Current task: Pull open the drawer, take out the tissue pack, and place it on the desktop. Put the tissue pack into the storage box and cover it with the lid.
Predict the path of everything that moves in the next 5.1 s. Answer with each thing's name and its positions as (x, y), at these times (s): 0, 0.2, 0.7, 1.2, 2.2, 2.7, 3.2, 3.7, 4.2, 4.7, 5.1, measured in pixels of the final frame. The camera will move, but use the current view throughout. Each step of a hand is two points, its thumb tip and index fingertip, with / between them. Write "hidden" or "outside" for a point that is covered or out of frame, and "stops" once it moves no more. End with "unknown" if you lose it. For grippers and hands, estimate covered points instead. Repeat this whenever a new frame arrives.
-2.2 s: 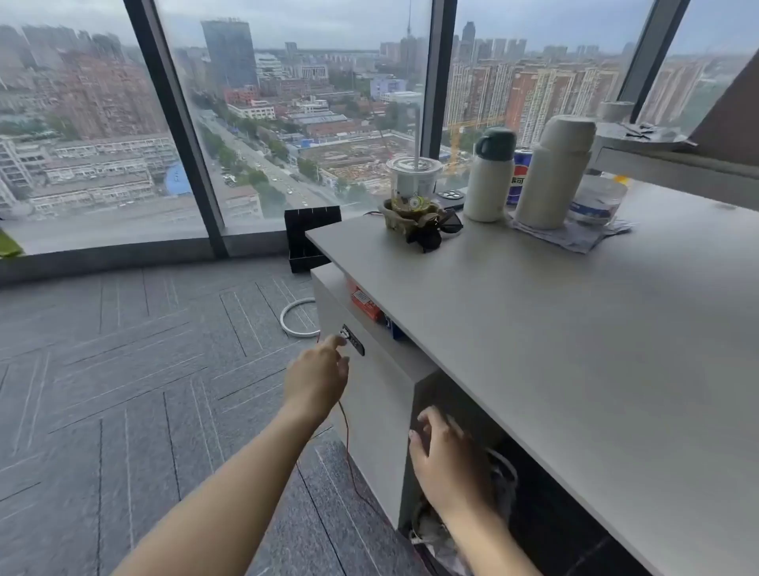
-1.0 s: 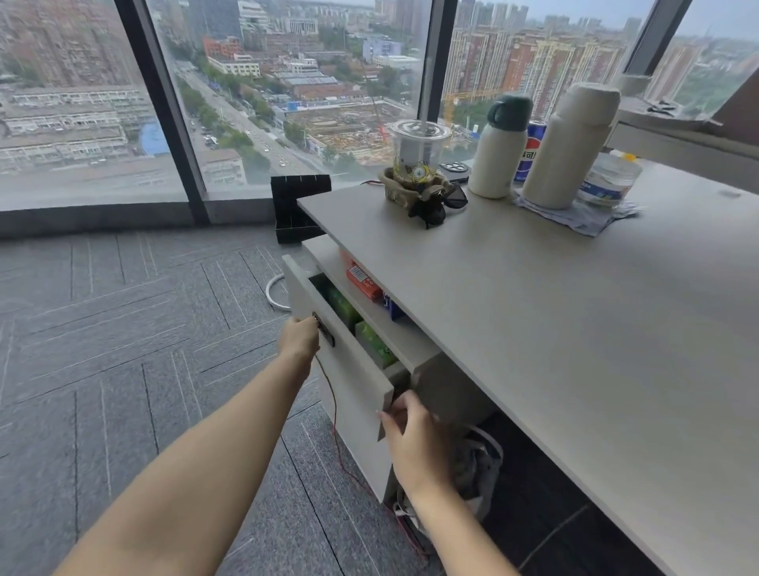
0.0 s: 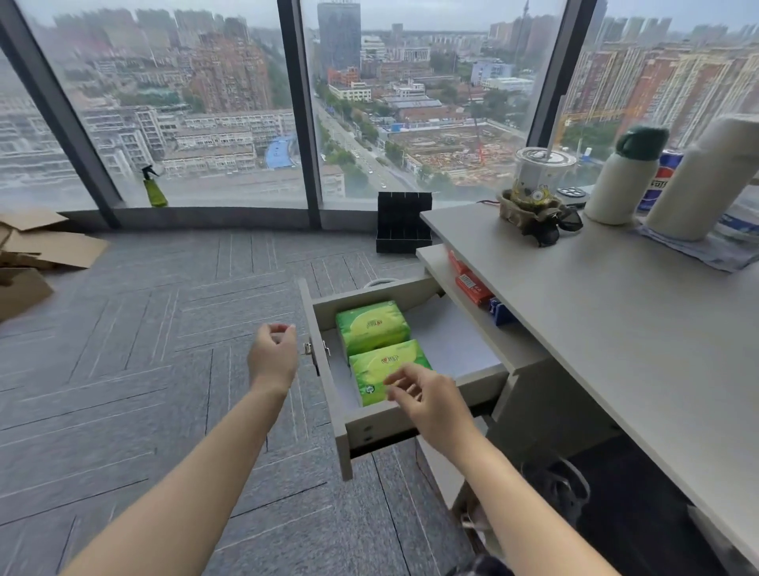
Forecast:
green tissue pack: (387, 368) (387, 368) (394, 358) (402, 306) outside outside stops
green tissue pack: (372, 327) (372, 327) (372, 327) (372, 327) (372, 327) (372, 327) (372, 327) (372, 327) (391, 260) (582, 276) outside
left hand: (291, 325)/(291, 330) (375, 324)/(370, 324) (393, 381)/(351, 369) (393, 339)/(352, 305) outside/(747, 318) (599, 266)/(603, 244) (375, 314)/(357, 298) (368, 331)/(340, 324) (383, 271)/(349, 251) (589, 290)/(524, 229) outside
right hand: (387, 389)/(385, 387) (403, 345)/(409, 338) (400, 385)/(418, 371) (409, 339)/(425, 309) outside (757, 292)/outside (399, 296)/(403, 279) (386, 323)/(394, 315) (410, 258)/(423, 239) (639, 291)/(691, 258) outside

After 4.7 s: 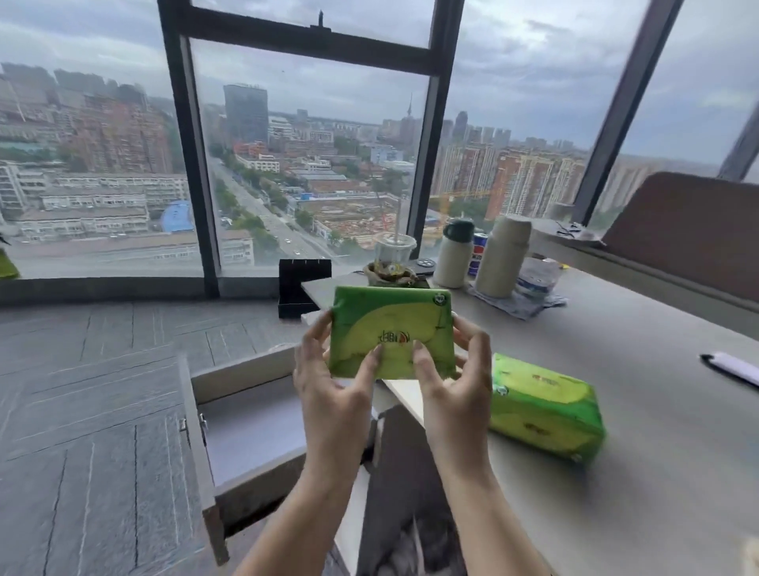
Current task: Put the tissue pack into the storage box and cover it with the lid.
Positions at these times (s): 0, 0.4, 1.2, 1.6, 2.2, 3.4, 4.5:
grey cabinet drawer: (261, 433) (261, 433) (261, 433) (261, 433) (278, 426) (332, 387) (337, 386)
green tissue pack: (393, 334) (592, 461) (617, 506) stops
left hand: (378, 345)/(336, 305) (621, 503)/(551, 424) (546, 473)/(531, 445) (268, 446)/(273, 434) (184, 486)/(203, 472) (342, 435)/(358, 412) (317, 395)/(336, 384)
right hand: (410, 343)/(438, 319) (669, 504)/(702, 483) (679, 495)/(681, 465) (341, 453)/(334, 446) (214, 566)/(216, 524) (361, 473)/(362, 443) (369, 407)/(366, 389)

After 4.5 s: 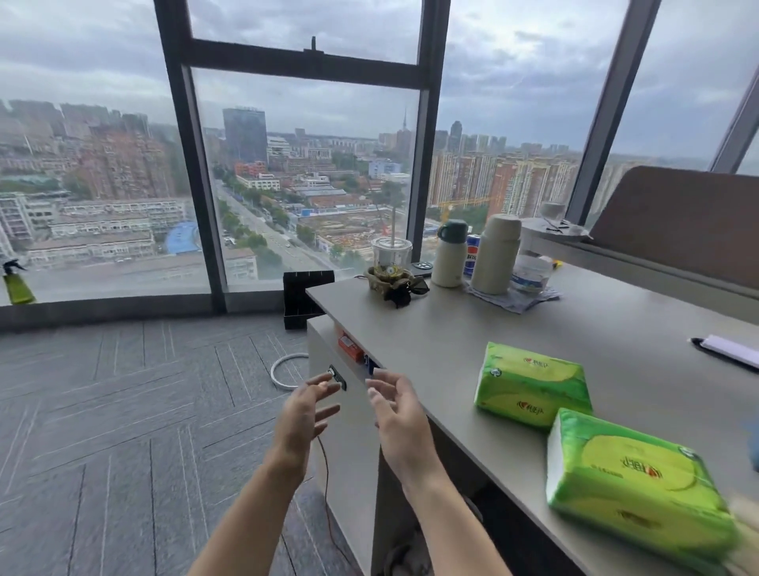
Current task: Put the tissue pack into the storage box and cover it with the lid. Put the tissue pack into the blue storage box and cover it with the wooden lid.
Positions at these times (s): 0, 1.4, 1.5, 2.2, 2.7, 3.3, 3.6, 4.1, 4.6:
green tissue pack: (634, 487) outside outside outside outside outside outside stops
left hand: (324, 385)/(341, 375) outside outside outside outside outside outside outside outside
right hand: (372, 392)/(368, 375) outside outside outside outside outside outside outside unknown

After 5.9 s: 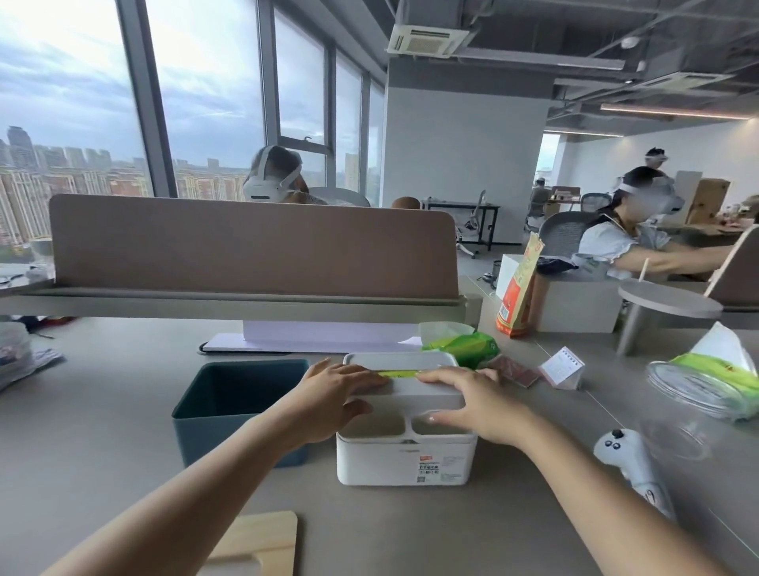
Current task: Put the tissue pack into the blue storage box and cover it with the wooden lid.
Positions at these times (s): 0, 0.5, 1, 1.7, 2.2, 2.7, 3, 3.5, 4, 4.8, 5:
green tissue pack: outside outside outside outside outside outside outside outside (76, 405) (258, 361) (258, 370)
left hand: (373, 399)/(388, 373) (394, 423)/(391, 381) (395, 400)/(390, 362) (387, 399)/(374, 364) (371, 383)/(359, 335) (83, 462)/(93, 424) outside outside outside (220, 393)/(202, 334) (223, 395)/(205, 342)
right hand: (422, 413)/(418, 368) (453, 406)/(443, 393) (435, 391)/(434, 381) (418, 400)/(425, 353) (401, 396)/(413, 349) (157, 435)/(154, 390) outside outside (39, 451)/(62, 366) (254, 395)/(268, 343) (259, 398)/(267, 349)

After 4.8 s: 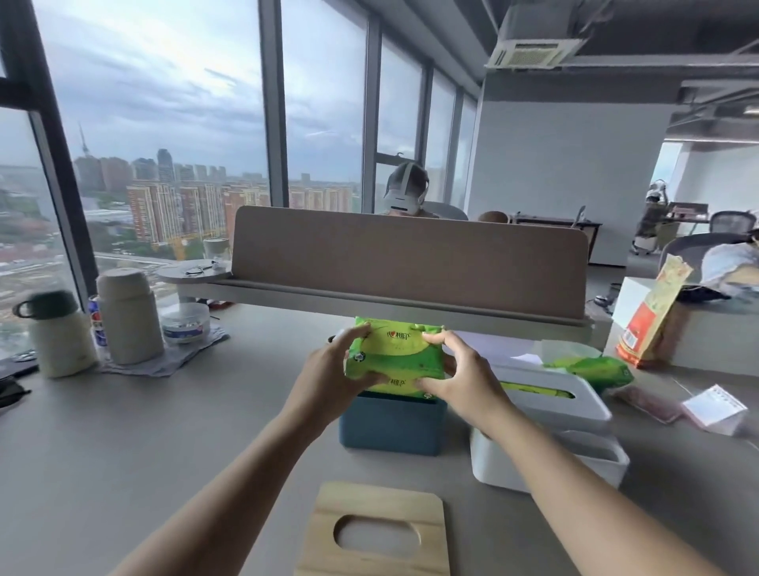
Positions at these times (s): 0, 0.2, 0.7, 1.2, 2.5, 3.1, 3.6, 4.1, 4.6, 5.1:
green tissue pack: (396, 356) (394, 363) (389, 386) (395, 380) stops
wooden slotted lid: (377, 534) (377, 534) (377, 534) (377, 534) (397, 377) stops
left hand: (387, 377)/(372, 326) (387, 380)/(370, 332) (372, 376)/(364, 394) (355, 504)/(358, 435) (365, 410)/(375, 333) (363, 399)/(373, 341) (362, 400)/(372, 345) (358, 402)/(372, 348) (366, 392)/(372, 351) (365, 412)/(362, 354)
right hand: (413, 383)/(423, 340) (414, 387)/(419, 345) (415, 386)/(396, 391) (415, 498)/(404, 464) (424, 417)/(417, 342) (420, 401)/(411, 346) (418, 402)/(410, 352) (422, 405)/(412, 354) (425, 401)/(422, 361) (427, 414)/(428, 365)

